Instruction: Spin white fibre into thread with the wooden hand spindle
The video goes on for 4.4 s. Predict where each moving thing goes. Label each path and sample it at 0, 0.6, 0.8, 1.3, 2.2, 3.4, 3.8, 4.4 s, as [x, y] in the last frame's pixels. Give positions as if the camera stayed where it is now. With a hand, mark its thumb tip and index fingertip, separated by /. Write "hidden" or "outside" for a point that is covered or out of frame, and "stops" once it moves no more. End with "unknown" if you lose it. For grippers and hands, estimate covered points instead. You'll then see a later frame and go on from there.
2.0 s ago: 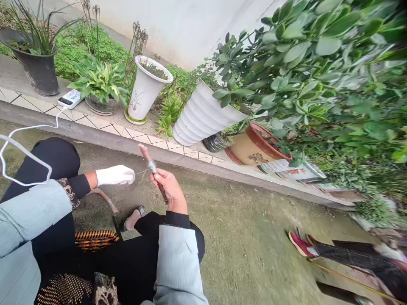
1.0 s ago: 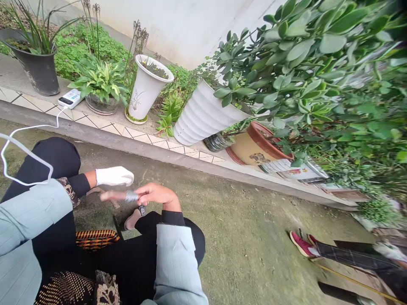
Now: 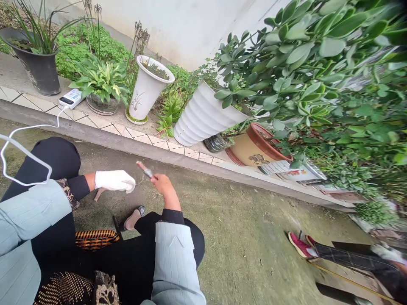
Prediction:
wooden stick wound with grey-white thread: [151, 175] [155, 173] [153, 169] [155, 173] [140, 205] hidden [153, 175] [134, 202]
curved wooden hand spindle: [102, 190] [110, 189] [101, 193] [110, 188] [98, 196] [100, 193] [110, 188] [101, 192]
left hand: [131, 189]/[126, 194] [133, 181]/[128, 184] [135, 188]/[130, 192] [134, 182]/[128, 184] [128, 188]/[125, 189] [130, 186]/[126, 188] [132, 179]/[128, 183] [131, 184]/[126, 187]
right hand: [151, 182]/[149, 183] [155, 178]/[154, 181] [151, 174]/[150, 177] [153, 179]/[151, 179] [145, 206]/[144, 205] unknown

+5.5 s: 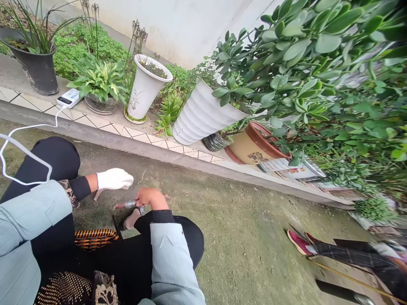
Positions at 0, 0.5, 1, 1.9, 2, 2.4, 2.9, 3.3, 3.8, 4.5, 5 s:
wooden stick wound with grey-white thread: [133, 203] [157, 167] [132, 194] [133, 190] [134, 185] [156, 162] [132, 193] [166, 159] [130, 195] [149, 175] [159, 165]
curved wooden hand spindle: [100, 192] [109, 188] [108, 185] [107, 180] [109, 177] [106, 181] [108, 179] [106, 181] [108, 180] [109, 183] [111, 179]
right hand: [139, 206]/[138, 206] [157, 171]/[155, 173] [144, 195]/[141, 195] [142, 192]/[141, 192] [141, 189]/[139, 190] [154, 167]/[154, 168] [140, 196]/[137, 195] [164, 163]/[162, 164] [137, 198]/[134, 198] [149, 179]/[150, 179] [158, 170]/[156, 173]

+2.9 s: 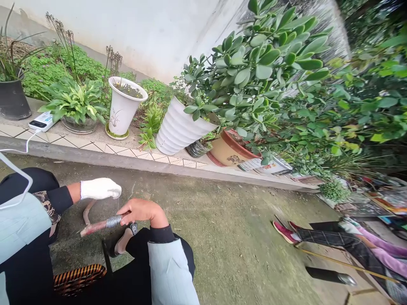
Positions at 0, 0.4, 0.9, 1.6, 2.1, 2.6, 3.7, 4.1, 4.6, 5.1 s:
wooden stick wound with grey-white thread: [115, 220] [149, 177] [113, 222] [134, 194] [142, 185] [132, 192] [121, 217] [113, 219] [137, 186] [151, 180]
curved wooden hand spindle: [88, 208] [85, 212] [88, 208] [89, 212] [91, 208] [94, 212] [98, 204] stops
left hand: [117, 196]/[113, 199] [120, 200]/[116, 204] [119, 189]/[116, 192] [120, 203]/[115, 207] [122, 189]/[118, 193] [119, 204]/[115, 208] [120, 199]/[115, 202] [122, 191]/[117, 195] [122, 202]/[117, 205] [124, 192]/[119, 197]
right hand: [124, 223]/[121, 222] [148, 181]/[146, 182] [121, 225]/[118, 225] [135, 198]/[135, 198] [140, 192]/[139, 194] [134, 197]/[134, 197] [127, 220]/[128, 222] [122, 221]/[119, 222] [137, 192]/[137, 193] [148, 183]/[147, 188]

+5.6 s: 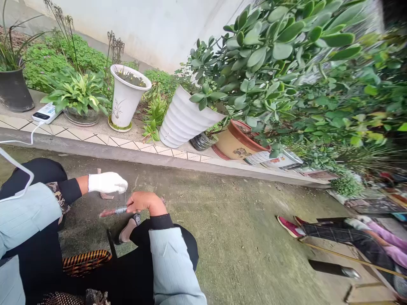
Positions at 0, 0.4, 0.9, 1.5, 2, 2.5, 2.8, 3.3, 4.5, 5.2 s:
wooden stick wound with grey-white thread: [123, 209] [160, 169] [127, 201] [150, 171] [119, 204] [149, 172] [126, 203] [149, 172] [134, 194] [145, 175]
curved wooden hand spindle: [104, 195] [101, 197] [99, 197] [102, 197] [99, 198] [98, 193] [98, 190] [100, 195] [85, 203] [98, 207]
left hand: [124, 190]/[119, 193] [126, 188]/[122, 191] [123, 182]/[120, 185] [127, 190]/[123, 194] [124, 182]/[119, 185] unknown
right hand: [130, 211]/[132, 213] [157, 171]/[156, 174] [132, 204]/[132, 204] [149, 177]/[148, 180] [127, 208]/[127, 209] [148, 176]/[148, 177] [132, 205]/[131, 207] [146, 178]/[143, 179] [136, 199]/[135, 199] [145, 180]/[144, 181]

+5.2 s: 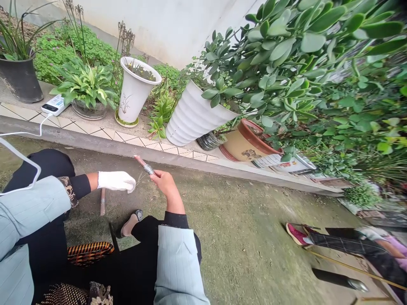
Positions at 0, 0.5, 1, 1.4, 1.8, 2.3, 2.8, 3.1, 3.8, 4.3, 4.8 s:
wooden stick wound with grey-white thread: [150, 171] [135, 190] [147, 177] [129, 200] [152, 169] [130, 202] [150, 171] [135, 201] [142, 179] [156, 175] [135, 199]
curved wooden hand spindle: [103, 200] [105, 198] [109, 197] [104, 191] [106, 199] [106, 194] [107, 201] [107, 201] [109, 199] [108, 202] [105, 208]
left hand: [133, 190]/[128, 194] [132, 182]/[128, 185] [133, 186]/[128, 190] [129, 171]/[126, 174] [135, 190]/[130, 194] [131, 184]/[126, 186] [138, 195]/[133, 200] [132, 191]/[126, 194] [129, 186]/[123, 188] [127, 190]/[123, 196] [122, 193]/[118, 196]
right hand: [151, 176]/[149, 177] [140, 197]/[136, 196] [149, 182]/[149, 182] [137, 206]/[131, 206] [152, 174]/[150, 174] [137, 207]/[133, 206] [150, 176]/[148, 175] [141, 202]/[140, 204] [144, 186]/[144, 187] [157, 178]/[156, 182] [138, 201]/[139, 202]

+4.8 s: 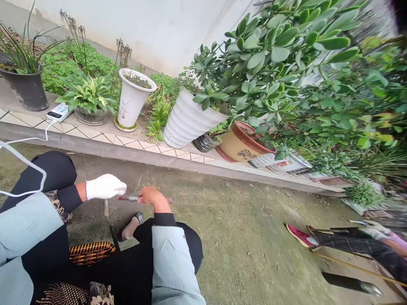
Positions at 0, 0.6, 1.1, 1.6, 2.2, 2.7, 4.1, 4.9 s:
wooden stick wound with grey-white thread: [135, 198] [149, 172] [127, 208] [149, 174] [131, 210] [155, 173] [127, 209] [139, 173]
curved wooden hand spindle: [106, 206] [105, 206] [106, 202] [107, 203] [107, 205] [108, 208] [108, 198] [102, 215]
left hand: [123, 192]/[119, 195] [127, 197]/[122, 202] [124, 186]/[120, 190] [127, 197]/[122, 201] [126, 188]/[122, 191] [131, 197]/[126, 202] [126, 181]/[122, 185] [121, 200]/[117, 204]
right hand: [138, 201]/[139, 202] [148, 177]/[148, 182] [136, 211]/[135, 211] [150, 178]/[149, 181] [138, 213]/[136, 214] [153, 177]/[152, 181] [135, 213]/[132, 213] [140, 178]/[140, 181]

